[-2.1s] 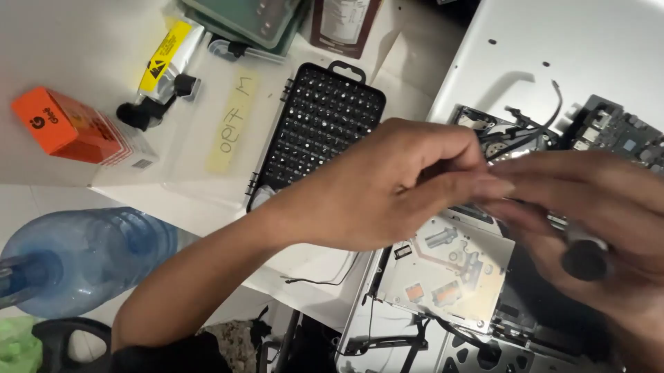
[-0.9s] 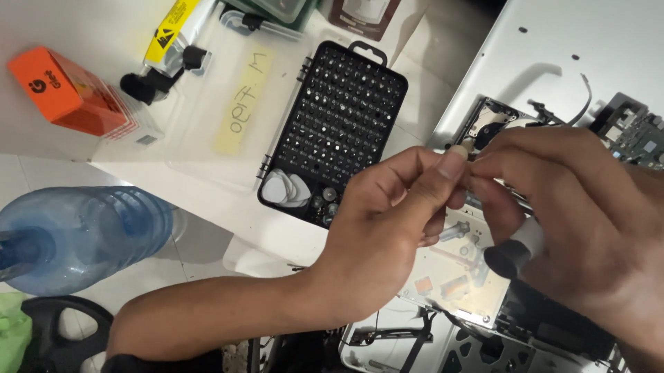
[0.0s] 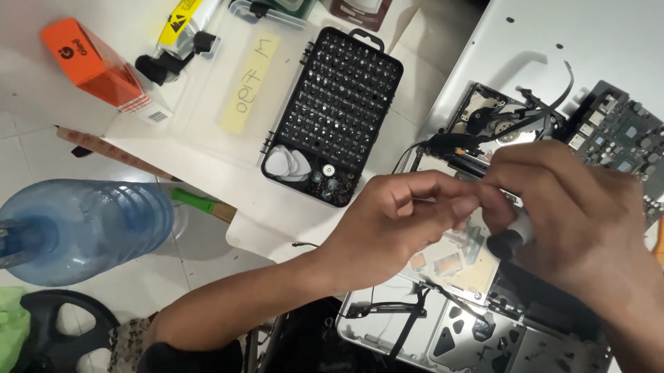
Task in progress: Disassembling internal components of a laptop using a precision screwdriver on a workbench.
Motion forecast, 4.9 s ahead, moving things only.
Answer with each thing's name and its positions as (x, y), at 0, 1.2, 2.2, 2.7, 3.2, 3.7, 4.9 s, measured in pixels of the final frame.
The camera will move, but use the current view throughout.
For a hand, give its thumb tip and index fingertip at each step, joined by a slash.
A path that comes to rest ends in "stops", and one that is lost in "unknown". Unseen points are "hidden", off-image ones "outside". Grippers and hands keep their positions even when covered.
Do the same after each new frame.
precision screwdriver with white and black handle: (519, 228) outside outside outside outside outside outside
left hand: (469, 206)/(487, 208) (517, 307)/(512, 305) (565, 366)/(562, 358) outside outside outside (531, 340)/(551, 335)
right hand: (485, 177)/(499, 179) outside unknown

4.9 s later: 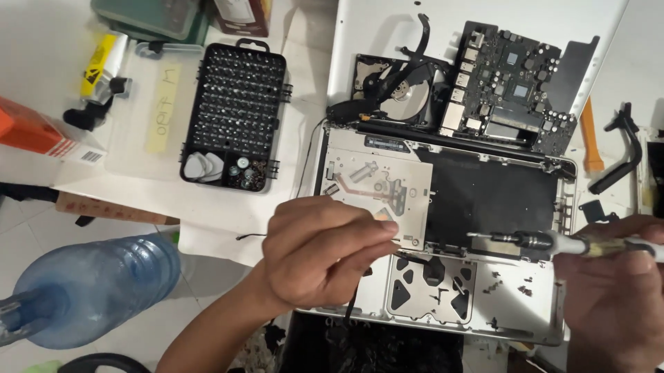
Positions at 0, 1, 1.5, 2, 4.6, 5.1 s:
precision screwdriver with white and black handle: (593, 246) (583, 274) (606, 293) (613, 287) hidden hidden
left hand: (394, 241)/(390, 227) (416, 263)/(408, 276) (421, 264)/(419, 267) (396, 207)/(388, 197) (324, 139)/(322, 141) (330, 129)/(324, 142)
right hand: (631, 255)/(634, 235) (597, 282)/(587, 270) (627, 303)/(609, 289) (630, 297)/(610, 284) unknown

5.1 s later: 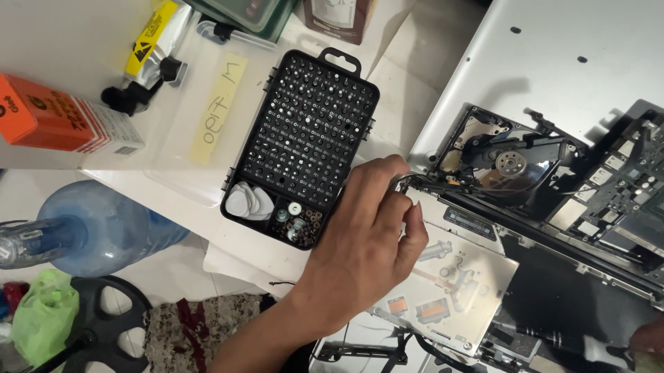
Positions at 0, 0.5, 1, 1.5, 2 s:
precision screwdriver with white and black handle: hidden (614, 282) (541, 225) (532, 201) (554, 229)
left hand: (415, 207)/(401, 218) (411, 202)/(406, 196) (394, 198)/(395, 193) (397, 208)/(398, 195) (397, 205)/(390, 209)

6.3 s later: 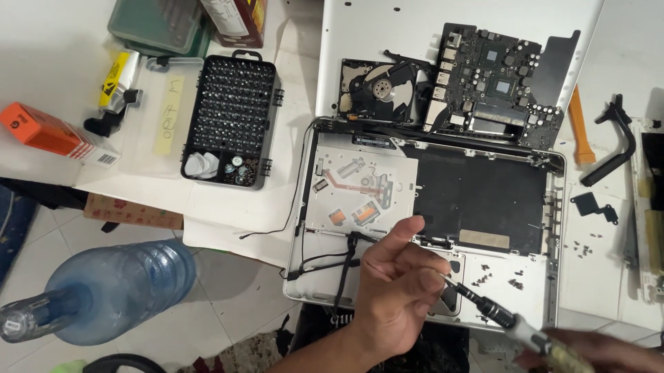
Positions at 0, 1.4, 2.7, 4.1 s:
precision screwdriver with white and black handle: (560, 354) (547, 325) (501, 216) (445, 141)
black speaker bar with ribbon cable: (348, 124) (348, 124) (348, 124) (345, 99)
left hand: (437, 280)/(421, 223) (457, 297)/(441, 248) (318, 185)/(321, 159) (329, 164)/(315, 113)
right hand: outside/(530, 345) (554, 332)/(554, 311) (505, 222)/(524, 208) (450, 145)/(462, 130)

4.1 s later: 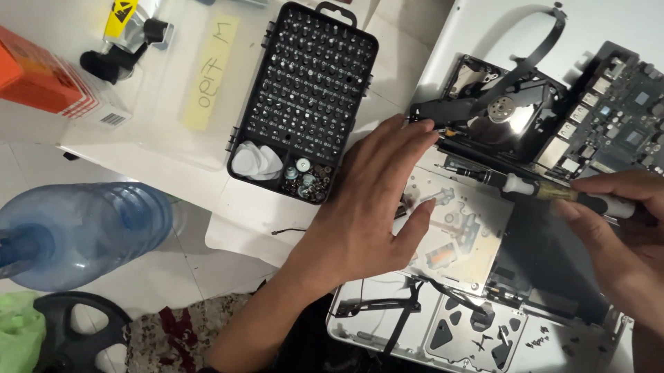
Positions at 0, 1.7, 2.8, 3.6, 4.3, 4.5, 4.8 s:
precision screwdriver with white and black handle: (552, 192) (594, 188) (539, 216) stops
black speaker bar with ribbon cable: (448, 110) (447, 115) (441, 121) stops
left hand: (431, 205)/(434, 136) (426, 198)/(426, 160) (442, 181)/(428, 167) (440, 178)/(426, 167) (441, 178)/(425, 169) (441, 181)/(427, 170) (442, 184)/(426, 170)
right hand: (560, 200)/(580, 185) (640, 191)/(628, 177) (581, 230)/(576, 212) (576, 229)/(575, 210) (574, 233)/(571, 214) (575, 232)/(572, 210) (569, 230)/(574, 208)

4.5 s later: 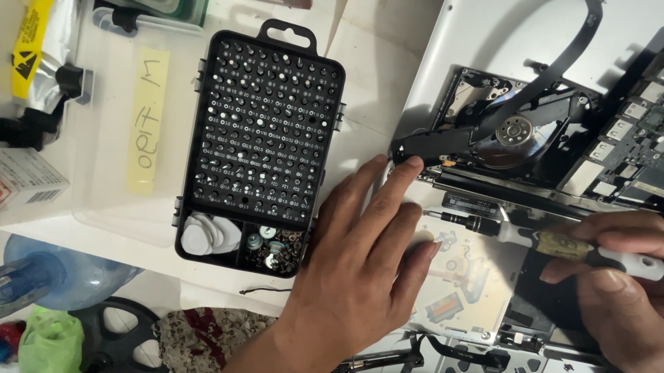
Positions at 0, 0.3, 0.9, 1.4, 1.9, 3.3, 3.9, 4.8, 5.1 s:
precision screwdriver with white and black handle: (560, 243) (561, 243) (564, 238) (562, 240) (560, 238) (560, 231) (546, 214) (542, 213) (539, 213)
left hand: (434, 243)/(418, 221) (436, 246)/(418, 221) (429, 245)/(418, 214) (428, 246)/(415, 220) (429, 243)/(415, 217) (431, 246)/(414, 218) (435, 255)/(416, 211) (433, 255)/(410, 182) (428, 248)/(403, 185)
right hand: (611, 271)/(607, 240) (604, 266)/(611, 236) (617, 261)/(615, 224) (613, 262)/(611, 225) (610, 261)/(609, 225) (609, 249)/(603, 219) (582, 214)/(594, 197) (582, 219)/(593, 197) (579, 221)/(591, 195)

